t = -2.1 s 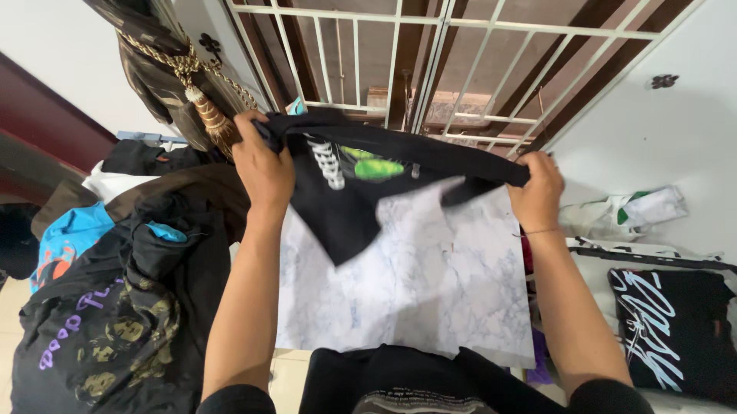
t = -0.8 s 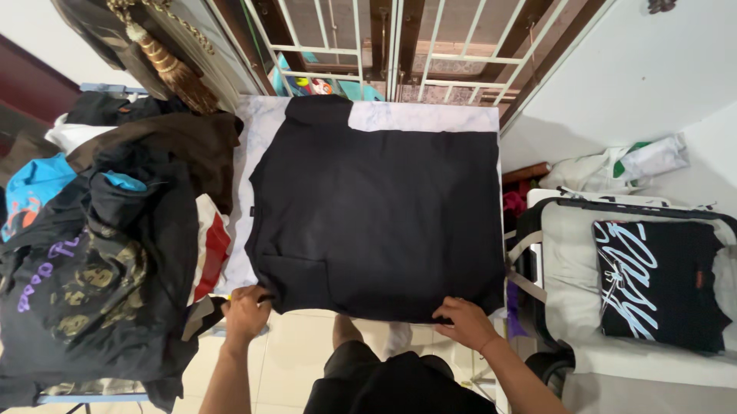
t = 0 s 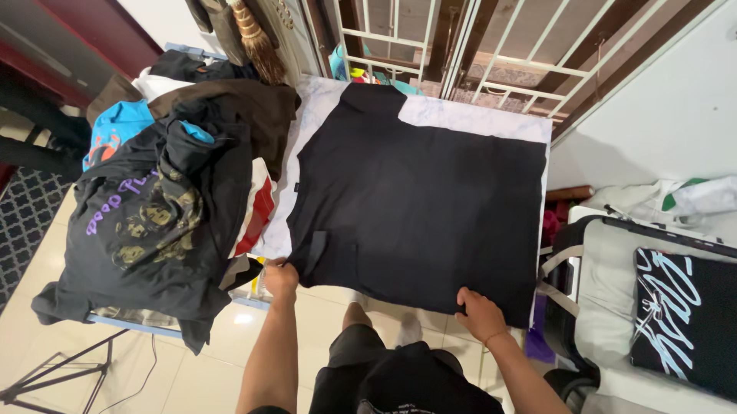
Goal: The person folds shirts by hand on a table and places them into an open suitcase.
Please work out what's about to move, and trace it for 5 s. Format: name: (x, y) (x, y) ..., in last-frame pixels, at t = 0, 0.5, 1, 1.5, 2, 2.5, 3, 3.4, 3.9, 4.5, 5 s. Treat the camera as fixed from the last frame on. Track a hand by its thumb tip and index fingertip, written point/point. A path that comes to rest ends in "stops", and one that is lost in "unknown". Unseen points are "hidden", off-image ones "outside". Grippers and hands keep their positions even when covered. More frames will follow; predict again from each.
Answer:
black T-shirt with green and white print: (417, 213) (418, 211) (406, 211) (414, 215) (415, 214) (416, 209) (425, 209) (432, 197) (433, 200) (429, 196) (428, 199)
left hand: (290, 260)/(284, 254) (304, 244)/(280, 230) (319, 256)/(297, 248) (291, 314)/(295, 318) (344, 260)/(334, 237) (352, 201)/(346, 182) (388, 164)/(387, 145) (410, 146)/(399, 122) (427, 162)/(419, 136) (371, 172)/(359, 152) (390, 210)/(376, 187)
right hand: (457, 315)/(464, 304) (450, 307)/(463, 302) (445, 305)/(455, 296) (434, 305)/(439, 297) (456, 279)/(468, 252) (450, 227)/(464, 204) (464, 189)/(478, 169) (509, 164)/(527, 147) (473, 177)/(488, 155) (439, 203)/(452, 181) (461, 215)/(483, 193)

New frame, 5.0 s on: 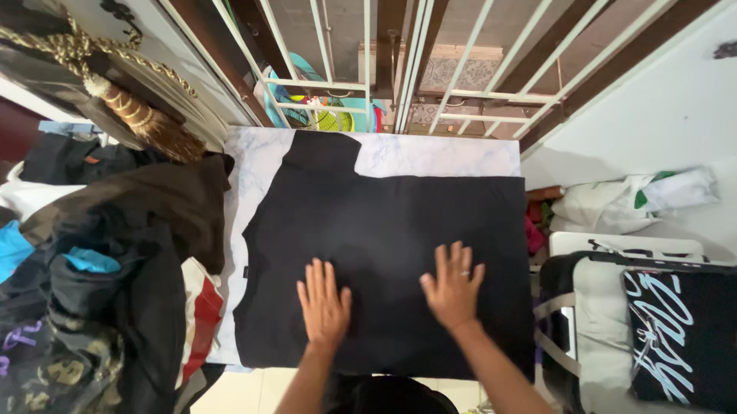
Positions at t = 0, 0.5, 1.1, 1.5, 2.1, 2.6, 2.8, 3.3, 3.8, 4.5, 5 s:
black T-shirt with green and white print: (385, 267) (377, 276) (378, 291) (381, 294) (377, 287) (371, 270) (367, 262) (370, 258) (369, 258) (363, 255) (362, 256)
left hand: (345, 288)/(324, 265) (338, 340)/(318, 316) (276, 374)/(245, 360) (294, 398)/(290, 388) (253, 364)/(251, 338) (257, 340)/(240, 324) (249, 341)/(236, 323) (247, 339)/(236, 334) (246, 339)/(236, 335) (243, 344)/(233, 339) (239, 336)/(234, 336)
right hand: (425, 277)/(443, 249) (439, 337)/(449, 307) (434, 383)/(433, 369) (456, 385)/(442, 379) (449, 342)/(448, 331) (442, 356)/(442, 345) (449, 319)/(450, 309) (479, 323)/(468, 304) (510, 319)/(504, 306) (321, 291)/(337, 290) (338, 259)/(333, 241)

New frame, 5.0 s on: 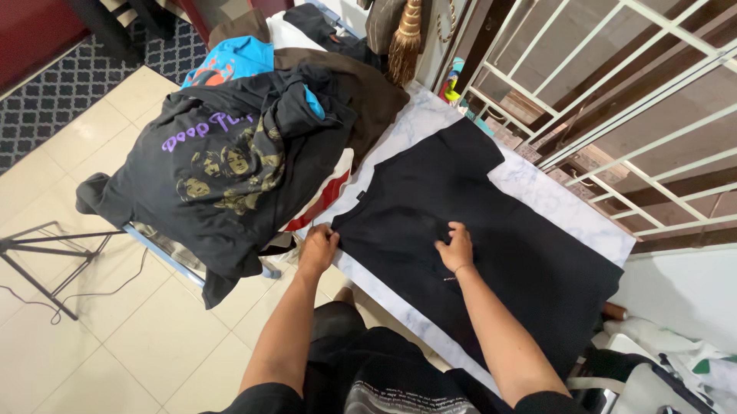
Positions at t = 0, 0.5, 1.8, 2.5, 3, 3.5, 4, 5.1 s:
left hand: (337, 233)/(331, 231) (343, 234)/(333, 235) (370, 214)/(359, 208) (424, 204)/(427, 187) (426, 186)/(424, 182) (396, 213)/(393, 212) (353, 238)/(347, 228) (365, 203)/(361, 192)
right hand: (445, 237)/(451, 221) (437, 219)/(447, 209) (446, 243)/(461, 229) (450, 243)/(465, 235) (451, 244)/(462, 237) (427, 267)/(427, 261) (412, 285)/(410, 279) (419, 273)/(426, 251)

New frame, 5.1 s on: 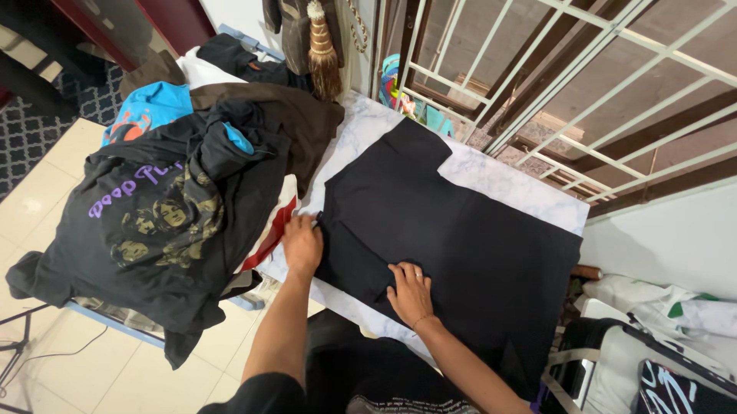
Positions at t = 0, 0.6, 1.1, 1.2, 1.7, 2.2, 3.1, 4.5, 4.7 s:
black T-shirt with green and white print: (442, 251) (439, 248) (444, 254) (443, 253) (446, 264) (446, 275) (445, 271) (436, 276) (437, 276)
left hand: (319, 229)/(313, 218) (303, 230)/(298, 227) (405, 308)/(403, 276) (409, 313)/(407, 277) (416, 325)/(412, 287) (417, 376)/(429, 345) (365, 319)/(349, 290) (299, 295)/(296, 279) (289, 291)/(282, 283)
right hand: (388, 288)/(390, 264) (365, 297)/(361, 269) (431, 324)/(428, 311) (452, 337)/(451, 322) (545, 385)/(547, 361) (486, 400)/(505, 380) (473, 392)/(484, 363) (397, 350)/(386, 330) (380, 343)/(371, 323)

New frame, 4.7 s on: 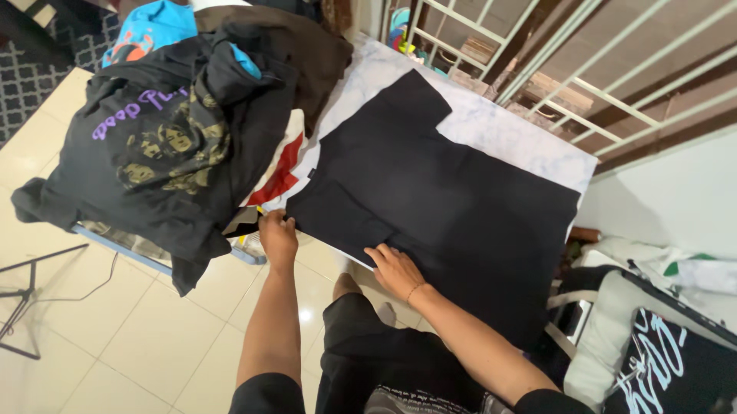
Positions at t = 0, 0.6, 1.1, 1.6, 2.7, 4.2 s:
left hand: (290, 219)/(283, 211) (319, 222)/(314, 222) (320, 213)/(317, 209) (351, 207)/(342, 181) (383, 206)/(374, 182) (391, 128)/(387, 110)
right hand: (375, 271)/(367, 252) (371, 261)/(371, 258) (366, 262)/(368, 256) (368, 260)/(372, 231) (478, 267)/(497, 250) (512, 206)/(519, 196)

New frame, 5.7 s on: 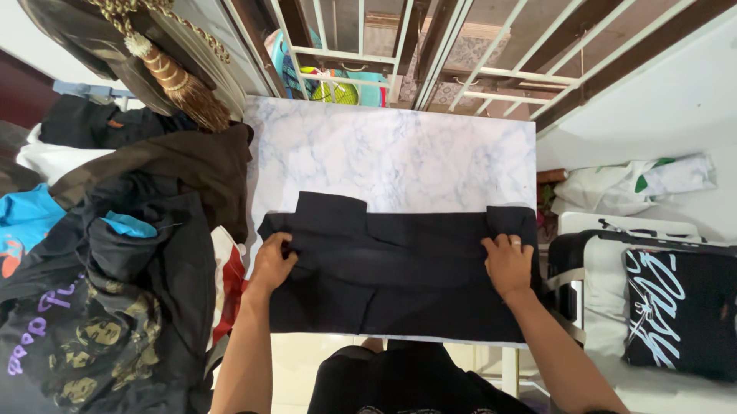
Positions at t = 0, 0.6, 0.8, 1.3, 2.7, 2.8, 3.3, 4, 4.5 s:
left hand: (293, 253)/(289, 240) (298, 244)/(287, 234) (304, 242)/(294, 231) (418, 248)/(429, 235) (356, 236)/(353, 216) (321, 231)/(304, 210) (318, 226)/(290, 202) (297, 260)/(297, 247) (289, 245)/(292, 234)
right hand: (490, 255)/(483, 242) (497, 259)/(506, 238) (518, 243)/(541, 226) (534, 244)/(547, 240) (443, 239)/(452, 222) (402, 238)/(406, 223) (345, 235)/(349, 229) (365, 278)/(344, 273) (366, 262)/(357, 248)

